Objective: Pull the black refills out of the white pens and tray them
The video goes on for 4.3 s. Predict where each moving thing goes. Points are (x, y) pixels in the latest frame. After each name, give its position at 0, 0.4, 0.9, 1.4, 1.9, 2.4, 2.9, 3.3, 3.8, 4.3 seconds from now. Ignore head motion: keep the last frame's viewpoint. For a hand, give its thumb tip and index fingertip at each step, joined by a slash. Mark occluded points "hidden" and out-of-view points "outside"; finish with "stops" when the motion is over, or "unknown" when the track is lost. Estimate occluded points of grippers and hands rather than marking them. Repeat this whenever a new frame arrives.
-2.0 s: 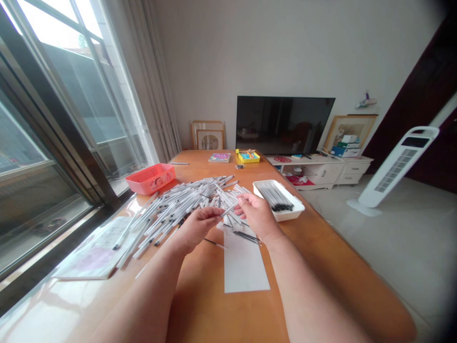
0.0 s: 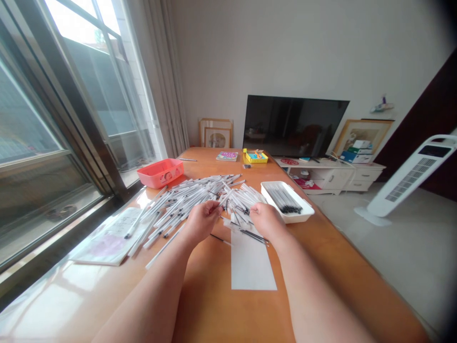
white pen: hidden hidden hidden hidden (248, 211) (236, 202) (239, 205) stops
left hand: (223, 209)/(221, 215) (220, 208)/(217, 215) (220, 208)/(217, 216) (219, 209)/(218, 216) (220, 209)/(219, 215) (227, 213)/(225, 219) (230, 215)/(228, 223) stops
right hand: (254, 213)/(251, 215) (247, 219)/(245, 224) (252, 215)/(247, 213) (251, 216)/(248, 215) (248, 212)/(248, 214) (248, 199)/(250, 197) (251, 197)/(251, 197) (249, 198)/(249, 200) stops

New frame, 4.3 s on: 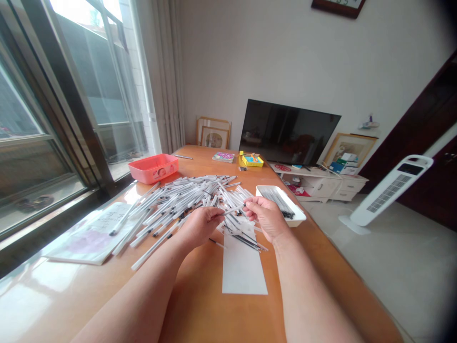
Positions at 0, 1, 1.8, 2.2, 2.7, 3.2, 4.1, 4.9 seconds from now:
white pen: (235, 209) (237, 212) (236, 212) (237, 211) (237, 211) (237, 211) (237, 211) (248, 206)
left hand: (224, 218)/(222, 226) (227, 221)/(226, 226) (226, 219)/(224, 227) (227, 219)/(226, 227) (230, 220)/(228, 227) (231, 218)/(229, 227) (232, 220)/(220, 230) (190, 212)/(195, 212)
right hand: (247, 203)/(245, 204) (246, 199)/(252, 216) (247, 199)/(243, 206) (249, 197)/(244, 208) (248, 196)/(245, 205) (246, 198)/(244, 203) (248, 196)/(247, 204) (257, 194)/(256, 203)

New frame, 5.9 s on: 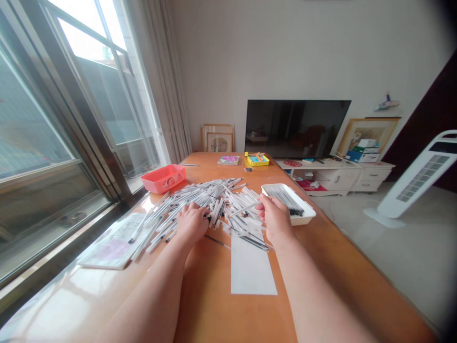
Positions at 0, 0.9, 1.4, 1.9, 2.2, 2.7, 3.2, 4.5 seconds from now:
white pen: (253, 205) (252, 204) (251, 204) (241, 205) (241, 205) (243, 204) (237, 203) (216, 214)
left hand: (203, 220)/(209, 216) (206, 219)/(210, 219) (208, 210)/(211, 202) (213, 208)/(211, 205) (214, 209)/(213, 208) (211, 206)/(209, 205) (213, 206)/(214, 203) (211, 202)/(211, 204)
right hand: (261, 194)/(260, 201) (262, 193)/(260, 200) (262, 193)/(261, 201) (253, 194)/(251, 201) (254, 194)/(253, 202) (256, 194)/(255, 201) (256, 193)/(253, 199) (221, 223)/(215, 216)

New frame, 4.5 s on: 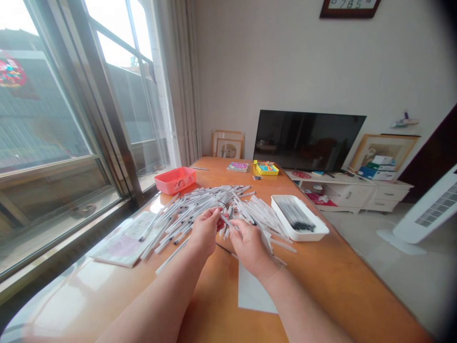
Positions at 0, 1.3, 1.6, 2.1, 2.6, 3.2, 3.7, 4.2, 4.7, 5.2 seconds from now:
white pen: (227, 221) (239, 223) (244, 219) (290, 197) hidden hidden hidden hidden hidden hidden
left hand: (223, 208)/(222, 210) (214, 205)/(212, 203) (218, 207)/(214, 200) (214, 205)/(210, 203) (212, 207)/(208, 205) (207, 204)/(204, 203) (219, 223)/(219, 225) (219, 228)/(219, 228) stops
right hand: (233, 231)/(227, 223) (245, 224)/(245, 233) (251, 220)/(250, 227) (304, 211)/(302, 212) (304, 217)/(301, 217) (298, 207)/(296, 203) (263, 217)/(260, 219) (258, 222)/(257, 226) (242, 237)/(246, 240) (250, 233)/(249, 238)

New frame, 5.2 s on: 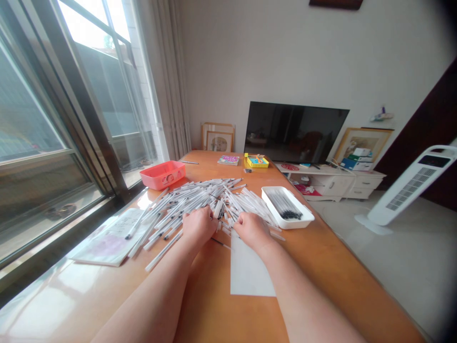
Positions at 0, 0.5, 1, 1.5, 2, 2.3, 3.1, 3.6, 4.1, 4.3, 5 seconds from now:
black pen refill: hidden (247, 210) (275, 191) (272, 188) (245, 206) (247, 207) hidden hidden hidden hidden hidden
white pen: hidden hidden hidden hidden hidden hidden (227, 202) (230, 202) (250, 196) (245, 197) (237, 208)
left hand: (212, 220)/(211, 220) (210, 218)/(210, 220) (224, 216)/(224, 220) (225, 218)/(227, 221) (227, 218)/(227, 221) (227, 219)/(228, 221) (227, 213)/(224, 215) (229, 214)/(227, 217) (213, 209)/(212, 208) (201, 218)/(203, 215) (207, 220)/(208, 220)
right hand: (241, 225)/(240, 229) (244, 212)/(244, 205) (265, 195)/(266, 197) (257, 198)/(257, 201) (255, 197)/(251, 202) (264, 192)/(253, 197) (249, 210)/(244, 210) (240, 211)/(236, 214) (244, 206)/(243, 215) (244, 209)/(244, 219) (239, 214)/(240, 223)

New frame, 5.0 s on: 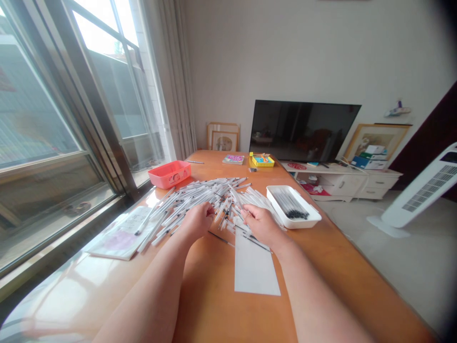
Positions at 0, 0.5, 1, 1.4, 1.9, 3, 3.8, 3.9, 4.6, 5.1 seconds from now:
white pen: (241, 207) (229, 217) (229, 217) (229, 217) (229, 218) (228, 215) (224, 211) stops
left hand: (212, 218)/(212, 218) (215, 203)/(214, 201) (217, 204)/(216, 202) (217, 204)/(216, 202) (217, 205)/(217, 203) (218, 202)/(217, 199) (214, 196)/(216, 200) (215, 197)/(213, 205) (217, 201)/(213, 195) (216, 200)/(219, 199)
right hand: (243, 213)/(244, 221) (236, 224)/(234, 232) (235, 226)/(235, 232) (235, 226)/(234, 232) (235, 226)/(233, 232) (234, 218)/(239, 230) (232, 217)/(233, 223) (231, 217)/(232, 223) (232, 218)/(234, 227) (232, 216)/(235, 228)

